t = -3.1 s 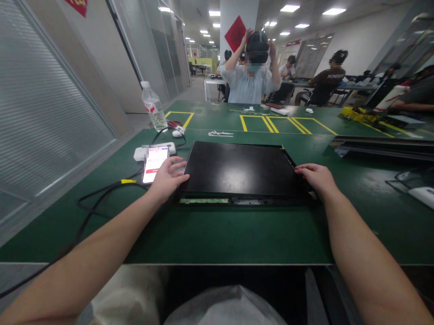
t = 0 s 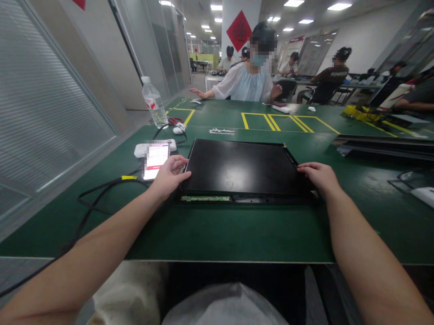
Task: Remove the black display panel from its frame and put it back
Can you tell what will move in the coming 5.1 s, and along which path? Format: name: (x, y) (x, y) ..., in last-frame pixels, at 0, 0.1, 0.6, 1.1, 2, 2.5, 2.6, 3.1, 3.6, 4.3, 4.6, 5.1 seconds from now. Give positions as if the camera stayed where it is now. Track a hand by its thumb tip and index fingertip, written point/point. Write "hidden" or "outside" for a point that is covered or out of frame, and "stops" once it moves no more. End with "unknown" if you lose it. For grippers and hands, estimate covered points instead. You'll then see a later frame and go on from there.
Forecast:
left hand: (193, 175)/(183, 162) (193, 176)/(184, 163) (194, 179)/(189, 167) (194, 179)/(189, 168) (190, 170)/(181, 164) (192, 172)/(182, 165) (192, 173)/(183, 166) (192, 174)/(187, 170) (190, 174)/(189, 169) (195, 192)/(197, 187) stops

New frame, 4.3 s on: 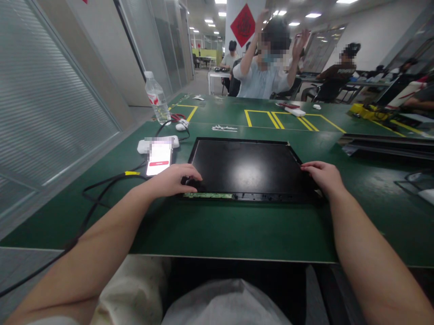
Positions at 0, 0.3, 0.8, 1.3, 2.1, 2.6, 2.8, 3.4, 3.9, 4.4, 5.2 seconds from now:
left hand: (198, 189)/(199, 184) (198, 190)/(199, 186) (197, 188)/(198, 187) (188, 168)/(191, 162) (192, 174)/(192, 171) (193, 167)/(197, 164) (194, 163)/(196, 157) (193, 161)/(192, 154) (190, 160)/(192, 154) (200, 167)/(189, 154) (197, 157)/(199, 148)

